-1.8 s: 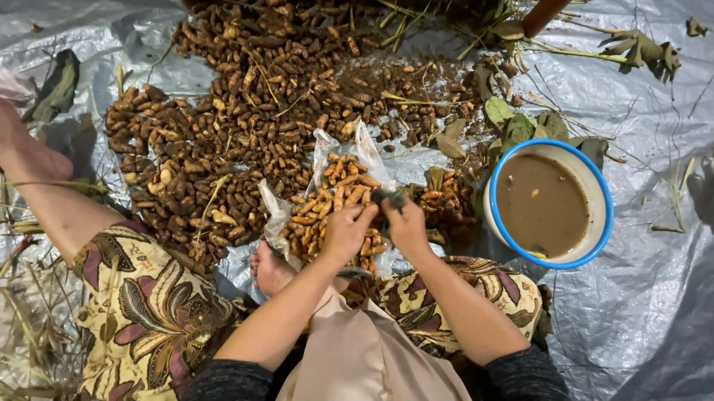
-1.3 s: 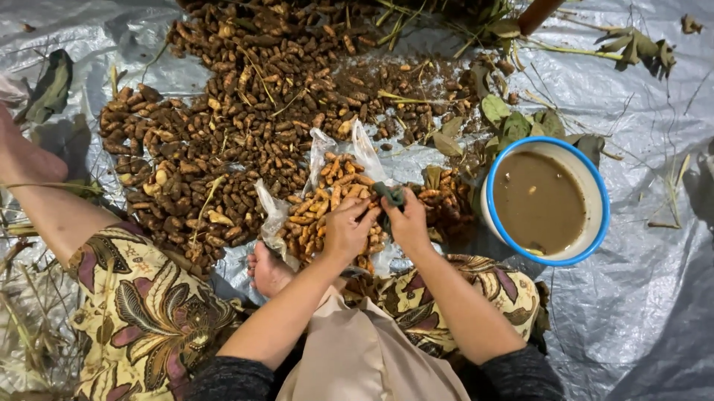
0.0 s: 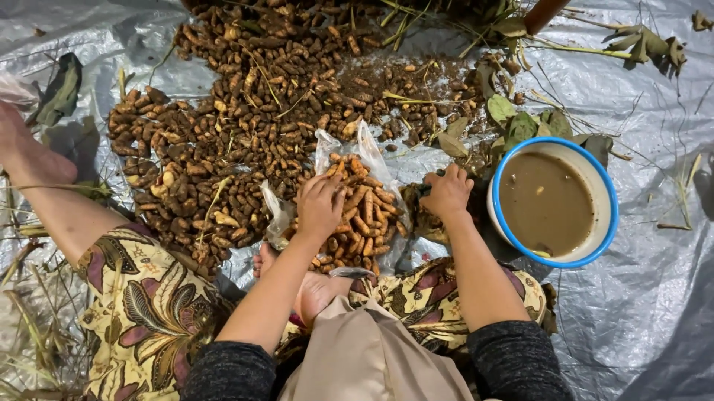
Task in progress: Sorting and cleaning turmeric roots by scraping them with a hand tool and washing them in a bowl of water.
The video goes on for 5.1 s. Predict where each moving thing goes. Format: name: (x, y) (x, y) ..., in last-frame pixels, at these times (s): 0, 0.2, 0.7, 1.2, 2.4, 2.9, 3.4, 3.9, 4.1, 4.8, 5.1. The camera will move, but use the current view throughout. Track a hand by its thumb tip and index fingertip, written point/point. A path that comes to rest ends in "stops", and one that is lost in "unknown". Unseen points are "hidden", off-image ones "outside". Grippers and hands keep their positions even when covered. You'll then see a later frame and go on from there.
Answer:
dark green scouring pad: (431, 182) (434, 182) (449, 182) (393, 195) (417, 176) (421, 174) (396, 192) (406, 187) (395, 191) (405, 197) (402, 191)
orange turmeric root: hidden hidden (424, 192) hidden (407, 203) (408, 198) (402, 198) (397, 199) (379, 186) (389, 190) (382, 198)
left hand: (343, 190)/(341, 175) (349, 194)/(350, 183) (416, 208)/(411, 189) (395, 211)/(389, 222) (400, 202)/(401, 211) (400, 197)/(402, 209) (392, 205)/(388, 211) (394, 198)/(388, 187) (385, 191)/(382, 181) (387, 204)/(387, 187) (394, 212)/(389, 202)
right hand: (420, 200)/(431, 184) (429, 190)/(439, 176) (433, 185)/(438, 180) (388, 203)/(382, 172) (432, 181)/(418, 188) (433, 178)/(424, 181) (407, 194)/(399, 181) (419, 186)/(411, 195) (398, 194)/(393, 172) (404, 193)/(402, 209) (395, 188)/(402, 183)

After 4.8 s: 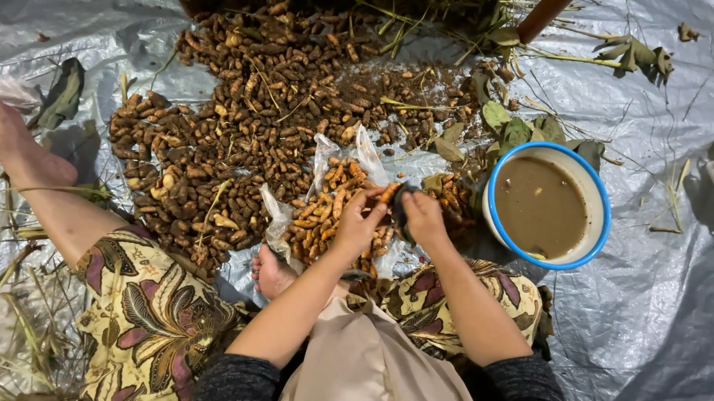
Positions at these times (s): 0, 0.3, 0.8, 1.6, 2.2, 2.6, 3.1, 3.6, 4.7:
dark green scouring pad: (403, 200) (400, 194) (398, 196) (404, 194) (400, 195) (386, 209) (398, 196) (376, 208) (426, 180)
orange turmeric root: (387, 194) (381, 201) (385, 206) (391, 214) (386, 213) (364, 200) (347, 199) hidden hidden
left hand: (385, 208)/(385, 191) (392, 215)/(388, 206) (384, 208)/(385, 206) (383, 209)/(387, 217) (376, 208)/(381, 221) (358, 192)/(366, 214) (355, 198)/(354, 190) (363, 219)/(349, 171) (372, 220)/(373, 174)
right hand: (403, 196)/(400, 213) (393, 191)/(400, 187) (388, 200)/(392, 189) (396, 194)/(399, 199) (397, 198)/(399, 202) (380, 213)/(381, 208) (391, 196)/(380, 191) (376, 214)/(379, 187) (416, 180)/(416, 191)

